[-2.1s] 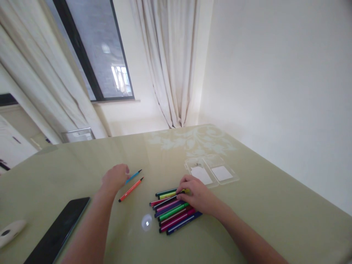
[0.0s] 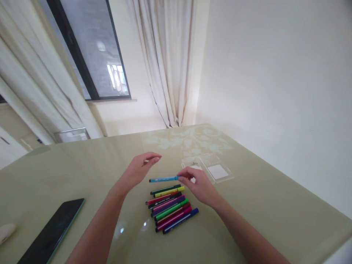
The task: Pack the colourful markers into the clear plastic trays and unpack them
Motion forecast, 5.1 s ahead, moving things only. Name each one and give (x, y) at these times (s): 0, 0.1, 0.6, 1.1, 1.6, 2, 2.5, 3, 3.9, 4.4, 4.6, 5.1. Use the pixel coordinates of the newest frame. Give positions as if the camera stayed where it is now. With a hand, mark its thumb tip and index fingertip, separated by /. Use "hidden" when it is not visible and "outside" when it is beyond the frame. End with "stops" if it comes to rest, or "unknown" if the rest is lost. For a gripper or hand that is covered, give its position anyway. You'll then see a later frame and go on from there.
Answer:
light blue marker: (166, 179) (164, 193) (165, 193) (165, 193) (165, 193) (165, 193) (165, 193) (165, 193) (145, 226) outside hidden hidden
orange marker: (129, 190) (129, 190) (144, 173) (166, 173) (166, 173) (169, 173) (177, 170) (165, 184) (135, 196) (132, 200) stops
light blue marker cap: (177, 178) (175, 188) (176, 189) (176, 189) (176, 189) (176, 189) (176, 189) hidden hidden hidden hidden hidden
orange marker cap: hidden hidden (185, 179) (182, 173) (181, 174) (182, 173) (190, 169) (172, 183) hidden hidden (145, 196) (145, 196)
clear plastic hinged marker tray: (207, 170) (207, 170) (207, 170) (207, 170) (207, 170) (207, 170) (207, 170) (205, 171) (198, 182) (199, 192) (201, 193) (203, 205)
dark blue marker: (181, 221) (181, 221) (181, 221) (181, 221) (181, 221) (181, 221) (181, 221) (181, 221) (167, 212) (167, 221) stops
yellow marker: (169, 192) (169, 192) (169, 192) (169, 192) (169, 192) (169, 192) (169, 192) (169, 192) (160, 206) (156, 235) outside outside
bright green marker: (172, 210) (172, 210) (172, 210) (172, 210) (172, 210) (172, 210) (172, 210) (172, 210) (165, 231) outside hidden hidden
red marker: (162, 198) (162, 198) (162, 198) (162, 198) (162, 198) (162, 198) (162, 198) (162, 198) (120, 243) hidden hidden hidden
pink-violet marker: (168, 205) (168, 205) (168, 205) (168, 205) (168, 205) (168, 205) (168, 205) (168, 205) (121, 255) hidden hidden hidden
left hand: (158, 159)/(160, 161) (147, 162)/(147, 163) (144, 176)/(144, 176) (169, 173)/(168, 176) (168, 174)/(167, 175) (172, 174)/(172, 175) (181, 170)/(179, 172) (162, 179)/(162, 183) (168, 200)/(155, 182) (167, 205)/(162, 203) (169, 210)/(167, 206) (168, 203)/(168, 204)
right hand: (180, 179)/(178, 179) (178, 186)/(176, 187) (184, 178)/(183, 181) (180, 174)/(178, 173) (180, 174)/(177, 172) (180, 173)/(179, 172) (186, 169)/(184, 167) (204, 166)/(201, 163) (195, 175)/(192, 172) (196, 180)/(194, 179) (196, 180)/(194, 179) (196, 185)/(193, 186)

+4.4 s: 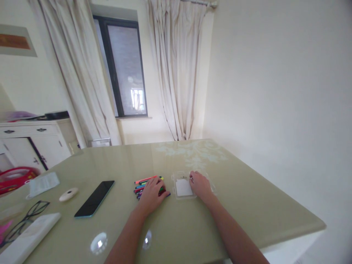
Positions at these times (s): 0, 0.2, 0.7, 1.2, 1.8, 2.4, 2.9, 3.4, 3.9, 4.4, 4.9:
dark blue marker: (167, 194) (168, 194) (167, 191) (166, 188) (171, 187) (181, 181) (178, 190) (176, 192) (175, 187) stops
magenta marker: (170, 193) (170, 193) (170, 193) (170, 193) (170, 193) (170, 193) (170, 193) (170, 193) (166, 192) (171, 188) (182, 187)
yellow marker: (161, 179) (151, 181) stops
bright green marker: (162, 191) (146, 198) stops
pink-violet marker: (139, 194) (146, 206) stops
left hand: (168, 191)/(165, 190) (170, 195)/(168, 192) (169, 190)/(169, 192) (169, 187)/(168, 189) (165, 177)/(165, 174) (172, 184)/(170, 180) (173, 191)/(177, 191) (170, 194)/(178, 193) (168, 191)/(164, 194) (168, 181)/(167, 178) (178, 197)/(180, 193)
right hand: (192, 179)/(191, 179) (192, 179)/(191, 179) (191, 182)/(190, 183) (191, 182)/(190, 183) (173, 189)/(170, 186) (182, 185)/(181, 184) (176, 193)/(177, 194) (178, 191)/(180, 199) (179, 185)/(177, 191) (174, 195)/(172, 190) (184, 188)/(183, 189)

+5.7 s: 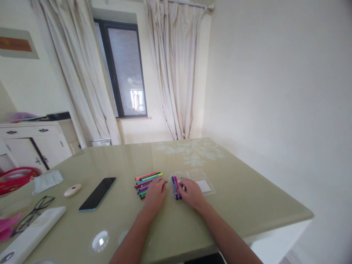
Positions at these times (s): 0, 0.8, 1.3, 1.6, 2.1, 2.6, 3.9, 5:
clear plastic hinged marker tray: (191, 184) (191, 184) (191, 184) (191, 184) (190, 183) (185, 177) stops
magenta marker: (178, 188) (174, 180) stops
brown marker: (144, 198) (171, 185) (173, 187) (175, 189) (184, 168) (178, 173) (172, 171) (173, 169)
dark purple marker: hidden hidden hidden hidden (149, 188) (149, 188) (149, 188) (158, 184)
left hand: (164, 186)/(169, 184) (167, 177)/(166, 176) (169, 178)/(166, 178) (171, 178)/(166, 182) (182, 203)/(183, 191) (177, 197)/(179, 184) (172, 196)/(178, 188) (156, 185)/(156, 188)
right hand: (179, 185)/(179, 190) (173, 189)/(173, 185) (174, 192)/(172, 187) (174, 192)/(172, 188) (185, 172)/(184, 172) (180, 180)/(178, 182) (176, 181)/(174, 179) (176, 178)/(173, 178)

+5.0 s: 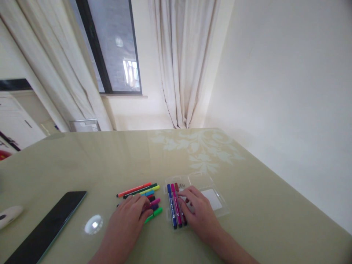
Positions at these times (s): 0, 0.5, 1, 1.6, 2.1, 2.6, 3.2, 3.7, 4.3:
black marker: (151, 199) (151, 199) (151, 199) (151, 199) (151, 199) (151, 199) (161, 206) (191, 198) (188, 201)
dark purple marker: (153, 208) (155, 196) (175, 200) (184, 202) stops
left hand: (150, 208)/(149, 210) (155, 197)/(157, 195) (166, 206)/(167, 195) (166, 231)/(187, 218) (172, 227)/(187, 218) (144, 200)/(147, 203) (158, 199)/(158, 193) (177, 231)/(185, 215) (173, 227)/(185, 215)
right hand: (180, 198)/(176, 197) (178, 202)/(174, 200) (180, 206)/(179, 200) (184, 202)/(182, 203) (185, 200)/(183, 206) (185, 200)/(183, 204) (175, 210)/(173, 197) (189, 197)/(186, 190) (190, 198)/(186, 200)

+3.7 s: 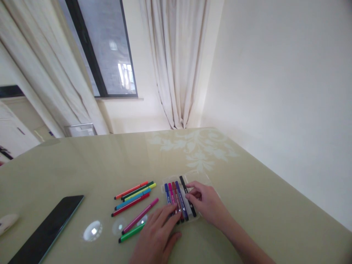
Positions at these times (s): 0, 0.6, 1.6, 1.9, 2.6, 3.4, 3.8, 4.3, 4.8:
dark green marker: (137, 191) (137, 191) (140, 190) (139, 191) (172, 206) (189, 199) (189, 197) (189, 195) (185, 194)
left hand: (175, 228)/(182, 212) (171, 225)/(182, 213) (128, 193)/(131, 196) (129, 194)/(131, 197) (174, 214)/(170, 211) (173, 227)/(184, 216) (173, 227)/(185, 217) (173, 227)/(184, 217) (171, 224)/(179, 214)
right hand: (186, 195)/(183, 188) (187, 196)/(183, 198) (186, 194)/(182, 189) (186, 192)/(182, 189) (173, 206)/(173, 209) (188, 193)/(186, 194) (190, 197)/(185, 191) (189, 192)/(185, 193) (187, 197)/(181, 192)

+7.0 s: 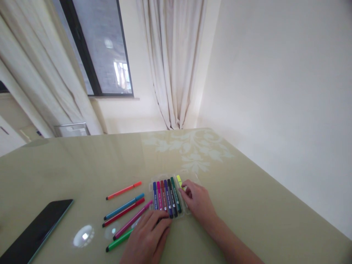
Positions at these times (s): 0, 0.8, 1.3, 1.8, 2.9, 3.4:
bright green marker: (120, 241) (120, 241) (120, 241) (146, 238) (186, 191) (186, 191)
left hand: (168, 229)/(173, 221) (165, 226)/(173, 222) (139, 209)/(139, 209) (155, 221)/(154, 222) (168, 232)/(174, 229) (168, 231)/(173, 230)
right hand: (181, 189)/(181, 190) (182, 193)/(181, 197) (184, 184)/(180, 190) (173, 200)/(171, 200) (186, 190)/(184, 191) (185, 190)/(184, 189)

